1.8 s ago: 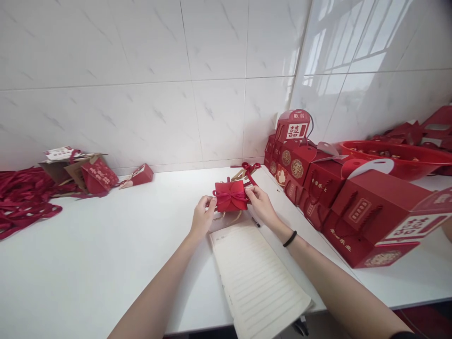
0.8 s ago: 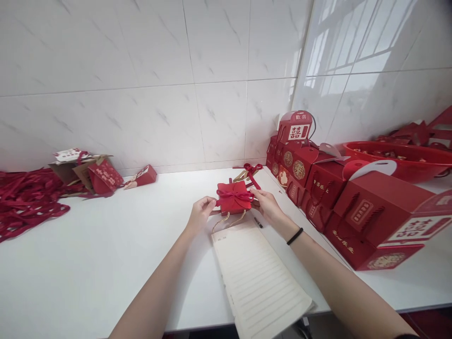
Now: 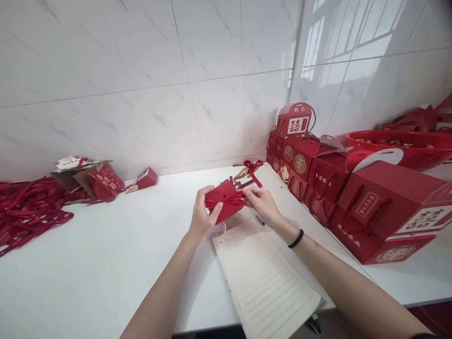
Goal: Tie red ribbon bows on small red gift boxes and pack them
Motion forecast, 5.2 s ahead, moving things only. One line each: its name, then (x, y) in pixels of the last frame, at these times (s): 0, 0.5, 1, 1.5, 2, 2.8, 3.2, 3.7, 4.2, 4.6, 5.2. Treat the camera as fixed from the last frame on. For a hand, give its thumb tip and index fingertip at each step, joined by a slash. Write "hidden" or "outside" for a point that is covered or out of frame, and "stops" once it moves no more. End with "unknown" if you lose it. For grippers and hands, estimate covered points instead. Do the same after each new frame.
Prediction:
left hand: (220, 199)/(215, 186) (222, 200)/(224, 202) (223, 203)/(225, 202) (218, 197)/(219, 199) (219, 200)/(220, 199) (218, 199)/(219, 199) (220, 201)/(224, 197) stops
right hand: (243, 187)/(242, 196) (239, 191)/(240, 200) (239, 192)/(242, 201) (232, 209)/(239, 215) (234, 212)/(243, 218) (244, 215)/(254, 217) (213, 234)/(218, 242) (214, 221)/(216, 233) (217, 225)/(233, 233) (224, 227)/(230, 236) (216, 223)/(222, 235)

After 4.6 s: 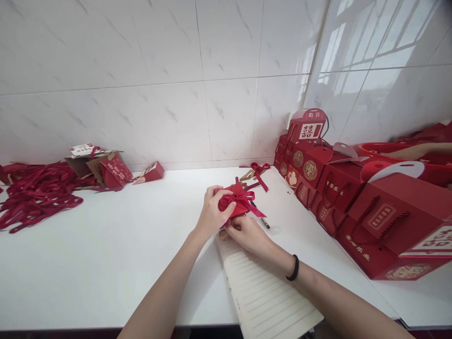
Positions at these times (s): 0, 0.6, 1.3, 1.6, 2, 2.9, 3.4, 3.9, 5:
left hand: (231, 202)/(233, 194) (227, 199)/(232, 195) (231, 203)/(233, 202) (231, 202)/(232, 201) (232, 203)/(234, 203) stops
right hand: (228, 227)/(234, 237) (222, 223)/(226, 235) (223, 238)/(229, 245) (220, 245)/(229, 254) (245, 195)/(248, 203) (243, 199)/(246, 201) (245, 203)/(248, 204) (247, 205)/(249, 206) (250, 208)/(244, 202)

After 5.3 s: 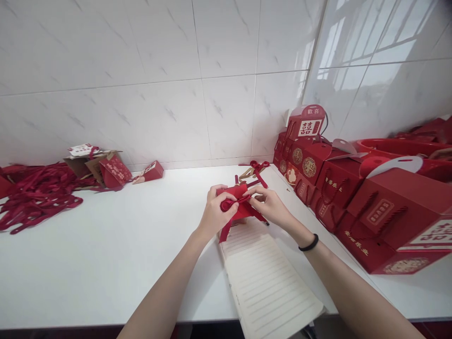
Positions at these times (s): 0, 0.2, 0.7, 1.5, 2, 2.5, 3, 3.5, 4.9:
left hand: (234, 204)/(236, 203) (233, 203)/(235, 203) (235, 201)/(235, 203) (235, 199)/(231, 201) (234, 199)/(235, 200) (235, 201)/(237, 201) (235, 200)/(236, 203) (229, 204)/(233, 199) (223, 197)/(224, 203)
right hand: (248, 197)/(243, 198) (250, 198)/(245, 196) (246, 198)/(244, 194) (242, 198)/(240, 194) (244, 195)/(242, 196) (243, 197)/(243, 195) (245, 194)/(243, 194) (247, 192)/(246, 193) (240, 216)/(237, 185)

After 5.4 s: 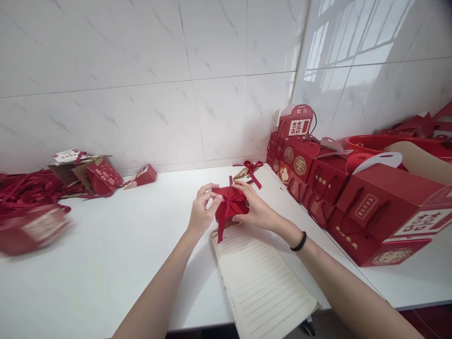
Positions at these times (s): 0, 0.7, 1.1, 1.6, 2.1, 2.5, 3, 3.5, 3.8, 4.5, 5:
left hand: (220, 196)/(222, 203) (221, 194)/(220, 205) (224, 200)/(219, 203) (220, 204)/(219, 207) (217, 203)/(217, 198) (216, 200)/(218, 202) (213, 204)/(214, 202) (218, 203)/(220, 207) (217, 198)/(218, 204) (223, 199)/(220, 209) (220, 198)/(216, 203)

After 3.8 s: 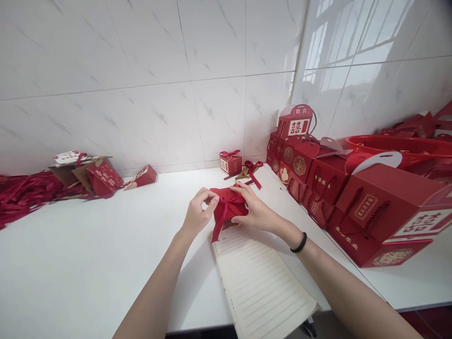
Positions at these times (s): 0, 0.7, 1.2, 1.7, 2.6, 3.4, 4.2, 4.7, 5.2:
small red gift box with ribbon bow and gold cord handle: (229, 204) (230, 204) (229, 204) (229, 203) (229, 201) (230, 202) (230, 193) (228, 196) (230, 197)
left hand: (216, 198)/(217, 205) (222, 200)/(220, 210) (219, 199)/(215, 203) (217, 203)/(217, 198) (217, 194)/(213, 204) (215, 197)/(214, 206) (216, 199)/(214, 210) (231, 215)/(229, 232) (222, 210)/(215, 180)
right hand: (233, 220)/(228, 188) (233, 220)/(229, 189) (233, 220)/(229, 189) (238, 193)/(245, 199) (240, 192)/(246, 197) (239, 193)/(246, 201) (235, 206)/(242, 173) (231, 212)/(250, 180) (236, 210)/(244, 176)

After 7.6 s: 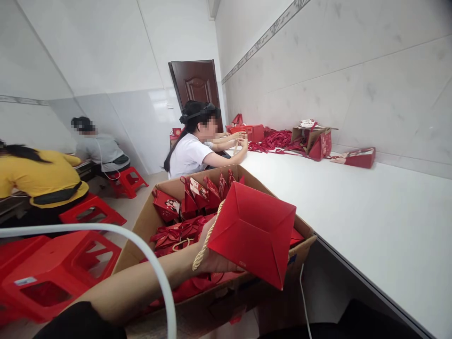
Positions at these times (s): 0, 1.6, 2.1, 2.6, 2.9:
small red gift box with ribbon bow and gold cord handle: (252, 233) (170, 218) hidden hidden hidden
left hand: (235, 213)/(251, 221) (173, 217)/(174, 197) unknown

